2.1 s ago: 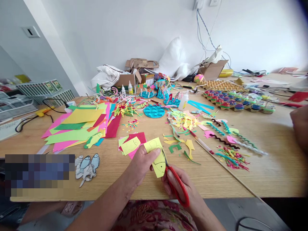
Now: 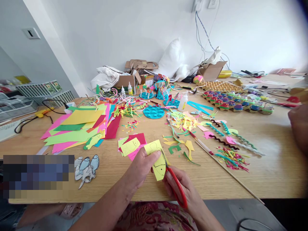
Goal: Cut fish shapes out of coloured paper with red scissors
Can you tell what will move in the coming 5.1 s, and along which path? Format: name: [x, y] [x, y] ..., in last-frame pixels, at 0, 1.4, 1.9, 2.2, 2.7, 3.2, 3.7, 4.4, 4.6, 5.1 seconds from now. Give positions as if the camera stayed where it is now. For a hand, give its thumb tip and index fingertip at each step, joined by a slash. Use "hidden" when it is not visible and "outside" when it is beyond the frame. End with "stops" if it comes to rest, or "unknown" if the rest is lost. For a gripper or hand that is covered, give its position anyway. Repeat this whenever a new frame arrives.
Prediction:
yellow paper with fish drawing: [157, 160] [156, 162] [156, 162] [156, 162] [152, 164] [153, 166] [152, 166] [150, 167] [148, 166] [146, 166]
red scissors: [173, 180] [173, 179] [172, 179] [172, 179] [172, 182] [173, 184] [175, 184] [177, 184] [178, 185] [180, 185]
left hand: [162, 151]/[161, 156] [162, 153]/[160, 157] [161, 152]/[160, 158] [161, 153]/[159, 159] [160, 155]/[155, 159] [162, 156]/[158, 162] [161, 159]/[157, 163] [160, 163]/[154, 165] [158, 164]/[154, 165] [155, 168]/[153, 167]
right hand: [164, 170]/[170, 187] [165, 171]/[170, 189] [164, 169]/[168, 188] [164, 170]/[170, 187] [164, 173]/[172, 190] [164, 173]/[171, 192] [165, 175]/[174, 192] [167, 178]/[178, 195] [165, 180]/[180, 194] [168, 182]/[181, 193]

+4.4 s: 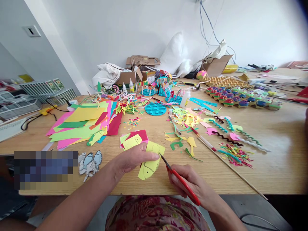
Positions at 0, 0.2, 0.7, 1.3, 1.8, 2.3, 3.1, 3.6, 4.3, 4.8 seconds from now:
yellow paper with fish drawing: [152, 162] [150, 161] [147, 161] [149, 157] [155, 155] [168, 160] [166, 158] [171, 159] [171, 161] [173, 162]
red scissors: [179, 179] [180, 180] [182, 180] [183, 178] [180, 178] [182, 184] [183, 182] [185, 186] [187, 186] [188, 187]
left hand: [162, 158]/[156, 160] [160, 160]/[155, 160] [157, 163]/[155, 162] [158, 151]/[156, 153] [160, 145]/[161, 147] [169, 152]/[167, 155] [168, 145]/[167, 149] [169, 147]/[168, 150] [171, 147]/[169, 152] [173, 148]/[170, 153]
right hand: [169, 173]/[180, 190] [167, 175]/[182, 189] [170, 177]/[183, 188] [170, 173]/[186, 183] [170, 170]/[176, 185] [173, 171]/[169, 185] [172, 166]/[170, 182] [172, 167]/[164, 180] [172, 167]/[161, 175] [176, 169]/[162, 174]

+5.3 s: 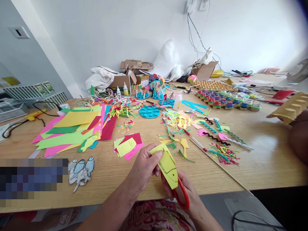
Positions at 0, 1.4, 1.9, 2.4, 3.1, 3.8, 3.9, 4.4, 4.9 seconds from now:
yellow paper with fish drawing: [167, 165] [167, 167] [167, 167] [166, 169] [163, 172] [162, 174] [162, 175] [162, 176] [157, 177]
left hand: [165, 151]/[163, 157] [165, 153]/[164, 159] [164, 151]/[163, 160] [166, 153]/[163, 162] [164, 155]/[161, 163] [165, 158]/[161, 165] [165, 158]/[161, 166] [165, 159]/[163, 165] [162, 161]/[159, 167]
right hand: [168, 172]/[156, 179] [169, 174]/[156, 181] [167, 173]/[156, 182] [166, 172]/[156, 182] [166, 173]/[166, 193] [163, 175]/[164, 191] [164, 176]/[164, 191] [166, 175]/[170, 195] [167, 177]/[172, 194]

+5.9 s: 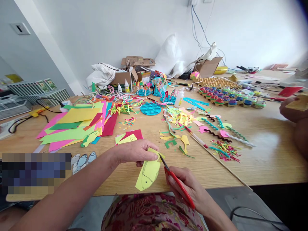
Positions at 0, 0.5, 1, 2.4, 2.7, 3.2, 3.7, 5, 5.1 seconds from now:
yellow paper with fish drawing: [149, 170] [149, 161] [149, 140] [145, 138] [145, 138] [143, 137] [145, 138] stops
red scissors: [177, 182] [175, 176] [170, 165] [163, 159] [164, 158] [163, 158] [165, 159] [166, 162] [166, 162]
left hand: [159, 160]/[160, 159] [161, 151]/[155, 155] [161, 151]/[160, 157] [157, 136]/[156, 139] [157, 136]/[157, 139] [154, 136]/[154, 142] [157, 136]/[158, 141] stops
right hand: [166, 174]/[176, 190] [166, 168]/[174, 186] [163, 153]/[159, 167] [158, 151]/[158, 165] [159, 150]/[160, 165] [158, 150]/[160, 165] [160, 152]/[161, 165] [160, 154]/[163, 168] [161, 154]/[163, 169]

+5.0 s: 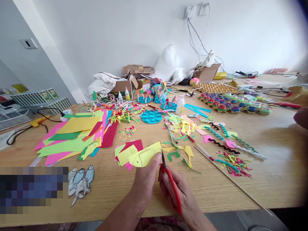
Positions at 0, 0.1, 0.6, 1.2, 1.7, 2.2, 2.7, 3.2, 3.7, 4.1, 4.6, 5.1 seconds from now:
red scissors: [169, 182] [169, 182] [168, 182] [169, 183] [169, 185] [171, 186] [171, 187] [171, 189] [172, 190] [171, 193] [173, 198] [174, 196]
left hand: [159, 154]/[159, 154] [159, 153]/[160, 154] [156, 155]/[157, 159] [156, 155]/[156, 160] [155, 155]/[155, 160] [157, 157]/[156, 163] [157, 158]/[157, 162] [158, 159]/[158, 163] [157, 161]/[154, 166] [154, 165]/[152, 168] [152, 170]/[149, 172] [154, 164]/[152, 166]
right hand: [162, 172]/[166, 188] [163, 173]/[167, 189] [162, 173]/[165, 190] [162, 175]/[165, 192] [162, 176]/[167, 194] [162, 176]/[168, 194] [162, 178]/[165, 193] [163, 178]/[168, 195] [163, 181]/[170, 199] [162, 184]/[172, 203] [162, 187]/[175, 207] [163, 185]/[175, 205]

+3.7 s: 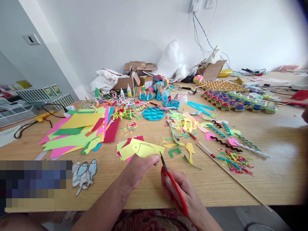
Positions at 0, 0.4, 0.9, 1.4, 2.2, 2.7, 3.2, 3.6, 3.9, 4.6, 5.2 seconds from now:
yellow paper with fish drawing: [148, 150] [146, 149] [146, 150] [149, 147] [152, 148] [152, 147] [154, 149] [154, 148] [155, 149] [155, 151] [152, 149]
red scissors: [172, 184] [172, 187] [174, 191] stops
left hand: [158, 156]/[156, 161] [155, 159]/[153, 163] [153, 165]/[150, 167] [155, 158]/[154, 160] [157, 163]/[154, 165] [155, 160]/[157, 161] [156, 161]/[156, 164] [156, 160]/[157, 164] [157, 161]/[159, 164] [158, 160]/[159, 164] [159, 155]/[155, 158]
right hand: [164, 175]/[170, 192] [163, 178]/[172, 196] [163, 181]/[175, 200] [164, 179]/[175, 198] [164, 180]/[175, 200] [164, 180]/[176, 199] [164, 181]/[176, 200] [163, 180]/[175, 198] [163, 181]/[174, 198] stops

